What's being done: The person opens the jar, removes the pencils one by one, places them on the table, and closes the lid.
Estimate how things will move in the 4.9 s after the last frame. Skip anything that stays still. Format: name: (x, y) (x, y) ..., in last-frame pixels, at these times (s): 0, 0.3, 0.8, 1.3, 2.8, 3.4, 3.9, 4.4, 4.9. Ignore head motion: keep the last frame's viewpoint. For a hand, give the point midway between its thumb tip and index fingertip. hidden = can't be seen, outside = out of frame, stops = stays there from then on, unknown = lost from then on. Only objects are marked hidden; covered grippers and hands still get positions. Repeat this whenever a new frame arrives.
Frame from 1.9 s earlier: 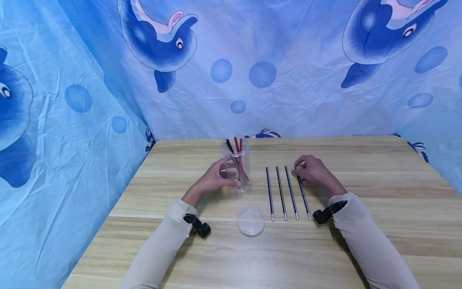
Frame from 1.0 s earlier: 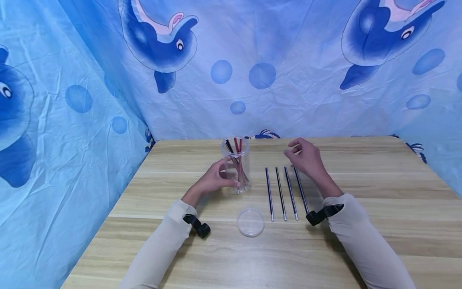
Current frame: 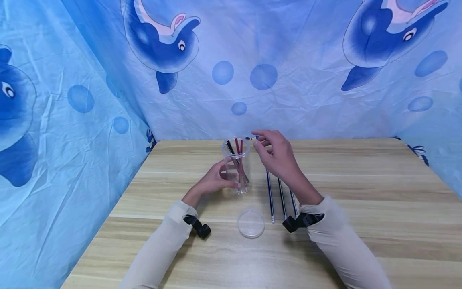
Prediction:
right hand: (249, 137) (237, 138) (231, 134) (228, 136) (228, 148) (229, 142) (230, 139) (228, 140) (232, 135)

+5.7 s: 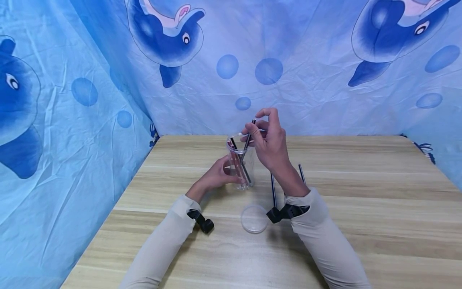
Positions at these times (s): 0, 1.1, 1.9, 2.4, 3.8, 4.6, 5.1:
dark blue pencil: (247, 144) (258, 125) (307, 136) hidden (332, 202) (326, 196) (325, 195)
right hand: (247, 119) (276, 108) (325, 102) (307, 134) (312, 169) (310, 169) (309, 169)

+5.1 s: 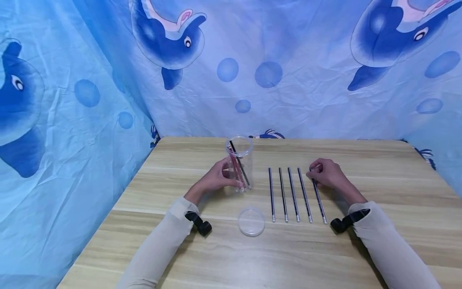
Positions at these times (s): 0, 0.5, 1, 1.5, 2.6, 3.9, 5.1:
dark blue pencil: (318, 196) (316, 196) (312, 172) stops
red pencil: (236, 168) (236, 168) (236, 168) (236, 168) (236, 168) (236, 163) (242, 152)
right hand: (307, 172) (308, 169) (303, 151) (259, 143) (225, 152) (228, 151) (238, 133)

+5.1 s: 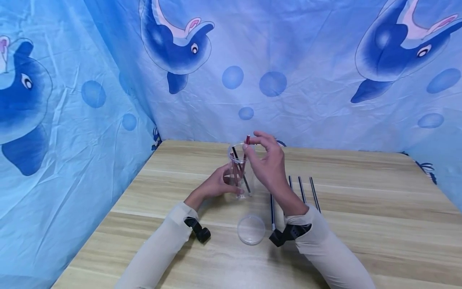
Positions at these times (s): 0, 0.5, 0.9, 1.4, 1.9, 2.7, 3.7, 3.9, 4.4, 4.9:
red pencil: (243, 162) (246, 156) (253, 148) (255, 147) (260, 142) (270, 138) (305, 126) (301, 134) (330, 181) (342, 202)
right hand: (241, 144) (243, 139) (249, 134) (254, 131) (264, 125) (290, 116) (335, 106) (324, 104) (321, 149) (333, 172)

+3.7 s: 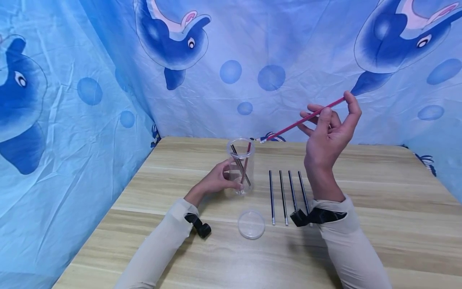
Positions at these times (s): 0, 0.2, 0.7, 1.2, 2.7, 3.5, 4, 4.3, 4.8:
red pencil: (303, 120) (298, 126) hidden (336, 196) (328, 198) (329, 196) (331, 196) (325, 194) (325, 194)
right hand: (333, 99) (322, 97) (319, 143) (332, 166) (320, 176) (321, 175) (322, 174) (324, 171) (322, 159)

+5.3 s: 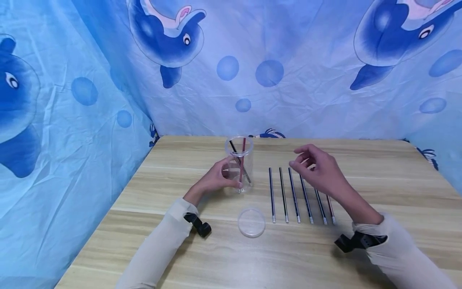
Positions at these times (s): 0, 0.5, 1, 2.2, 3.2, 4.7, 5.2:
right hand: (289, 158) (258, 159) (237, 152) (226, 153) (227, 150) (234, 132) (239, 124)

